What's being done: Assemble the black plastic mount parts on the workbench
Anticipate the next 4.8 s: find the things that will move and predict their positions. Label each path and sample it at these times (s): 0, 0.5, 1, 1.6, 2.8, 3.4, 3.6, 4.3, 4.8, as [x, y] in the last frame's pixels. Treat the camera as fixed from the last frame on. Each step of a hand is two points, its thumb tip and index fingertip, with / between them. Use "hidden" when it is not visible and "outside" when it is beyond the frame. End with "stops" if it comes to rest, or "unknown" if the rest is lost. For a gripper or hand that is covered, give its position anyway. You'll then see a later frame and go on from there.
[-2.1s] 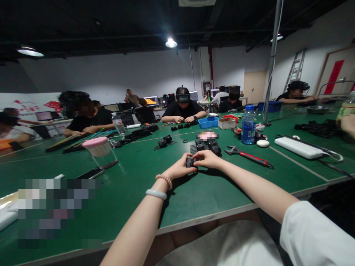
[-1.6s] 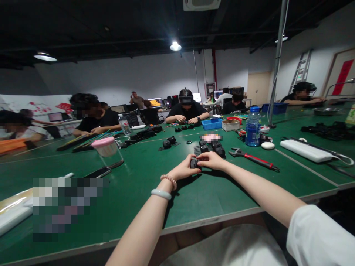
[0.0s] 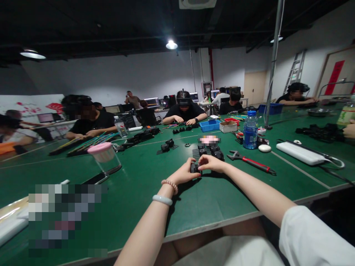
black plastic mount assembly: [195, 168] [194, 167] [195, 170] [197, 169] [199, 171] [203, 183] [205, 187] [205, 188] [207, 190]
left hand: [200, 175]/[197, 162] [199, 174]/[197, 162] [200, 176]/[197, 164] [202, 177]/[199, 164] [206, 181]/[199, 166] [211, 198]/[203, 178] [212, 199]/[203, 179] [214, 201]/[207, 181] [215, 203]/[208, 182]
right hand: [200, 170]/[199, 164] [200, 171]/[199, 165] [200, 172]/[198, 165] [202, 172]/[200, 166] [206, 176]/[201, 168] [210, 189]/[205, 180] [212, 192]/[207, 183] [212, 194]/[209, 183] [216, 198]/[209, 184]

